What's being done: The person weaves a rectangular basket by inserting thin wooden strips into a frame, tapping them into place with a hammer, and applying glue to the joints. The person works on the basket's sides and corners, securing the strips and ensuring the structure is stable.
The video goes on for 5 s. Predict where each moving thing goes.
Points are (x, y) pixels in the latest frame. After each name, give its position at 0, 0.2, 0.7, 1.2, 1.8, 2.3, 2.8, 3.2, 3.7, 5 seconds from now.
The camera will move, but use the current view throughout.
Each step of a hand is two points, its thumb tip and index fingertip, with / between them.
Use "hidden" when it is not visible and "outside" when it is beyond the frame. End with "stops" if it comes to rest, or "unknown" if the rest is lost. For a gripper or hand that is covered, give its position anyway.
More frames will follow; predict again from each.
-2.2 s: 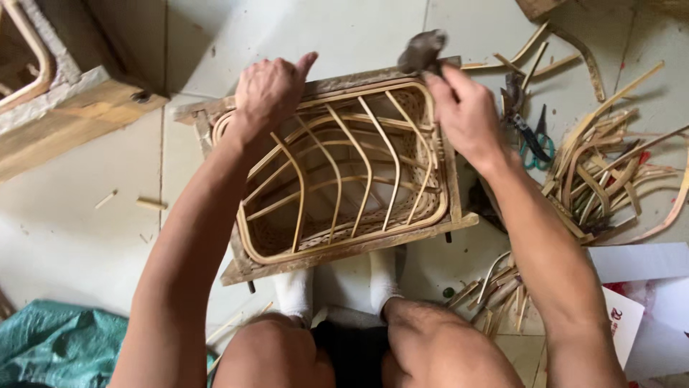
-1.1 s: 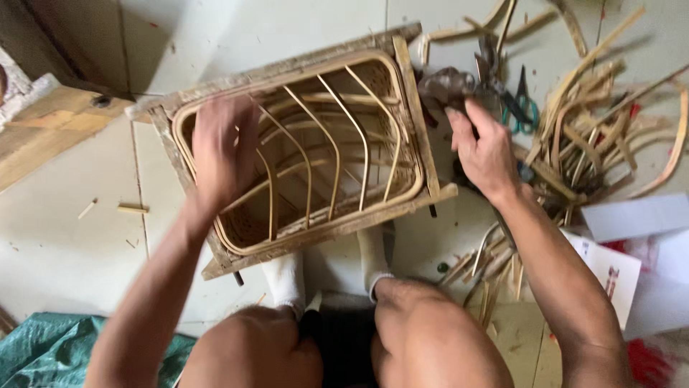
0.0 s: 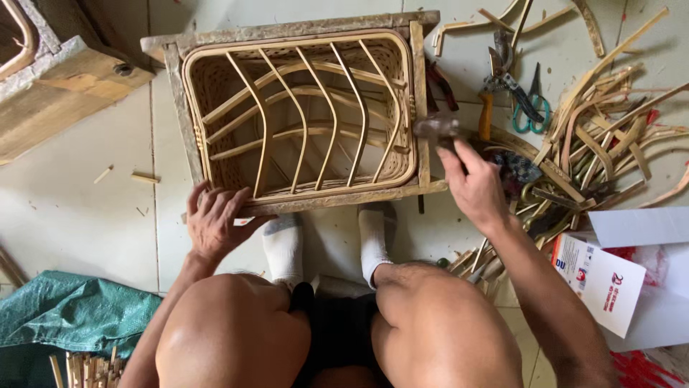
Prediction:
wooden frame mold holding a woven basket: (299, 116) (294, 117) (284, 84) (289, 59) (266, 71) (259, 69) (265, 57) (266, 56) (260, 54) (262, 72)
hammer: (444, 138) (442, 113) (452, 17) (452, 65) (422, 150) (390, 89) outside outside (153, 71) (276, 195)
left hand: (268, 216)/(246, 191) (256, 212)/(236, 184) (250, 168)/(192, 138) (235, 97)/(186, 69) (209, 119)/(199, 95) (239, 182)/(228, 161) (240, 177)/(225, 155) (240, 174)/(225, 152) (245, 192)/(213, 161) (256, 219)/(215, 169)
right hand: (448, 154)/(444, 146) (442, 126)/(445, 133) (441, 25)/(451, 25) (439, 77)/(453, 84) (409, 155)/(413, 156) (381, 100)/(384, 101) outside outside (174, 86)/(173, 75) (293, 210)/(282, 183)

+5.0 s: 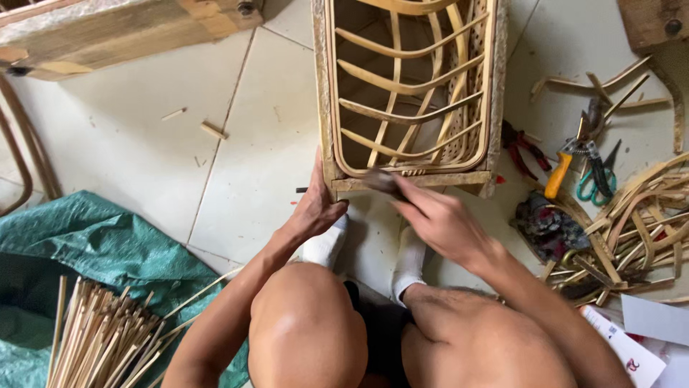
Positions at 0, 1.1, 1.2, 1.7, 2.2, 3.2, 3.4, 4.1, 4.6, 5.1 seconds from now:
wooden frame mold holding a woven basket: (411, 65) (407, 64) (408, 63) (413, 62) (410, 58) (399, 80) (399, 77) (396, 67) (379, 76) (380, 80)
hammer: (391, 188) (500, 190) (505, 194) (509, 190) (527, 178) (506, 260) (491, 252) (474, 215) (472, 230) (472, 230)
left hand: (342, 201)/(323, 139) (336, 198)/(321, 145) (332, 197)/(317, 143) (354, 196)/(358, 162) (358, 186)/(376, 156) (322, 199)/(321, 169) (297, 166)/(288, 144) (263, 144)/(285, 147) (290, 165)/(295, 173) (276, 131)/(277, 127)
right hand: (403, 208)/(401, 178) (486, 210)/(488, 197) (486, 216)/(488, 206) (492, 213)/(492, 203) (507, 197)/(514, 182) (499, 268)/(505, 254) (496, 266)/(503, 254) (458, 228)/(468, 213) (468, 242)/(476, 231) (527, 166)/(547, 140)

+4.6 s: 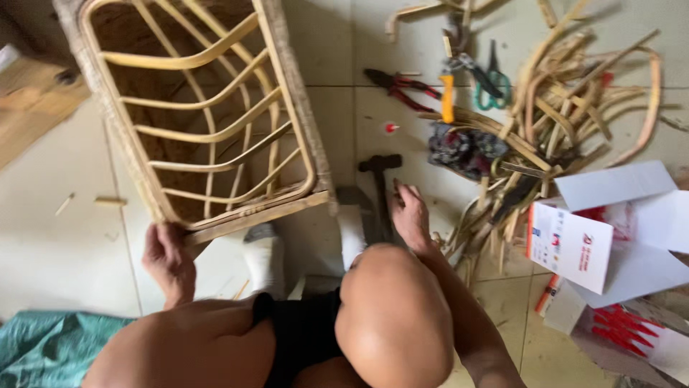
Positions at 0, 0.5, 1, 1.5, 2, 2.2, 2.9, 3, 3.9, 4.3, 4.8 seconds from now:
wooden frame mold holding a woven basket: (199, 99) (206, 101) (228, 106) (226, 106) (217, 99) (212, 97) (202, 96) (199, 100) (170, 119) (198, 124) (209, 125)
red-handled pliers: (401, 87) (405, 75) (406, 49) (150, 48) (38, 46) (20, 45) (26, 38) (23, 39) (118, 58) (349, 96) (344, 99)
left hand: (162, 224)/(178, 226) (125, 203)/(133, 195) (93, 37)/(29, 10) (89, 40)/(25, 9) (89, 32)/(18, 4) (88, 30)/(12, 1) (86, 32)/(14, 5) (86, 35)/(11, 7) (94, 141)/(95, 113) (158, 215)/(150, 194) (243, 250)/(212, 221)
right hand: (395, 197)/(398, 183) (415, 99)/(418, 66) (411, 71)/(426, 68) (224, 92)/(217, 87) (86, 66)/(122, 67) (73, 67)/(111, 69) (107, 60)/(136, 71) (108, 57)/(139, 69) (197, 73)/(207, 79) (365, 103)/(374, 121) (399, 174)/(406, 162)

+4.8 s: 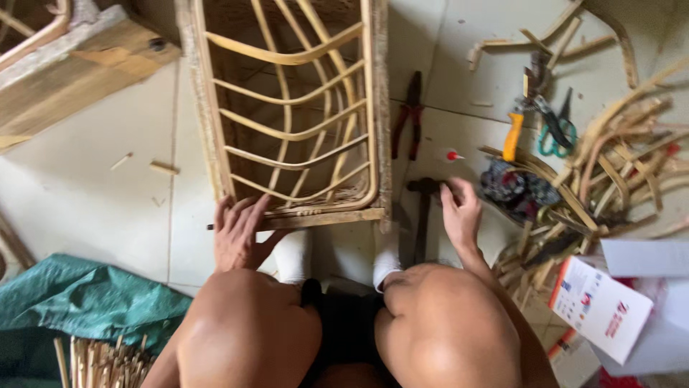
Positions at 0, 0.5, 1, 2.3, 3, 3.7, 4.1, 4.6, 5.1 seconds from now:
small glue bottle with red nozzle: (448, 155) (462, 133) outside outside outside outside outside (391, 30) (384, 47)
left hand: (283, 227)/(264, 191) (288, 231)/(263, 199) (286, 222)/(247, 194) (276, 214)/(253, 195) stops
right hand: (441, 183)/(449, 174) (448, 131)/(458, 127) (353, 14)/outside outside outside outside outside (394, 38)/(396, 44) (388, 49)/(392, 62)

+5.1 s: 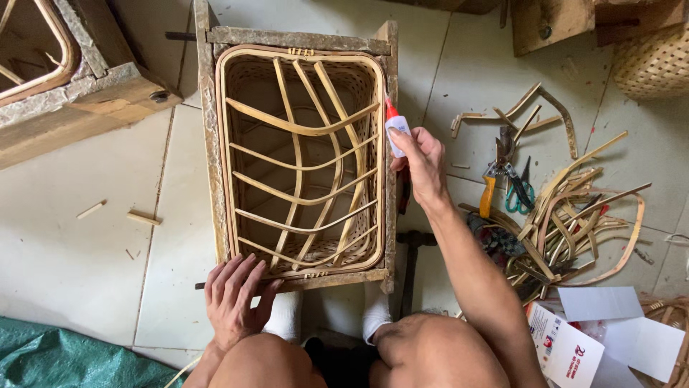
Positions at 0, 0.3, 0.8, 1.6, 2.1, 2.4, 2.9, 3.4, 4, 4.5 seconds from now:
wooden frame mold holding a woven basket: (304, 162) (301, 159) (306, 146) (319, 124) (319, 131) (311, 148) (316, 156) (314, 154) (310, 155) (309, 157)
small glue bottle with red nozzle: (397, 131) (396, 138) (397, 162) (412, 161) (405, 174) (407, 177) (407, 154) (406, 159) (405, 194) (408, 236)
left hand: (276, 277)/(262, 260) (285, 284)/(264, 262) (282, 279)/(268, 241) (298, 260)/(275, 224) (255, 196)/(223, 151) (267, 238)/(225, 190) (271, 261)/(230, 225) (268, 259)/(232, 225) (268, 260)/(230, 227) (257, 258)/(229, 231)
right hand: (399, 133)/(398, 141) (396, 140)/(397, 149) (397, 167)/(396, 175) (400, 173)/(409, 165) (396, 185)/(402, 173) (397, 189)/(403, 176) (404, 154)/(405, 160) (406, 162)/(406, 171) (407, 196)/(405, 203) (410, 238)/(408, 246)

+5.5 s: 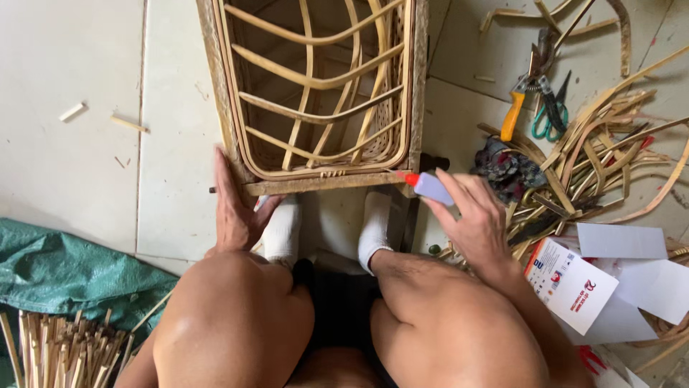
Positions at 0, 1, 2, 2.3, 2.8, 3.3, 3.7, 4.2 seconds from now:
wooden frame mold holding a woven basket: (318, 59) (318, 57) (314, 58) (315, 58) (313, 60) (322, 49) (318, 47) (318, 43)
small glue bottle with red nozzle: (431, 188) (399, 178) (341, 183) (318, 187) (297, 191) (239, 123) (224, 121) (206, 37)
left hand: (285, 197)/(219, 151) (281, 192)/(214, 148) (268, 191)/(224, 145) (274, 200)/(223, 145) (278, 201)/(224, 145) (265, 184)/(228, 152) (266, 181)/(229, 151) (272, 181)/(233, 150)
right hand: (428, 202)/(441, 173) (404, 191)/(403, 163) (350, 196)/(342, 167) (328, 195)/(321, 171) (305, 197)/(300, 177) (255, 106)/(228, 102) (234, 113)/(213, 101) (214, 16)/(196, 10)

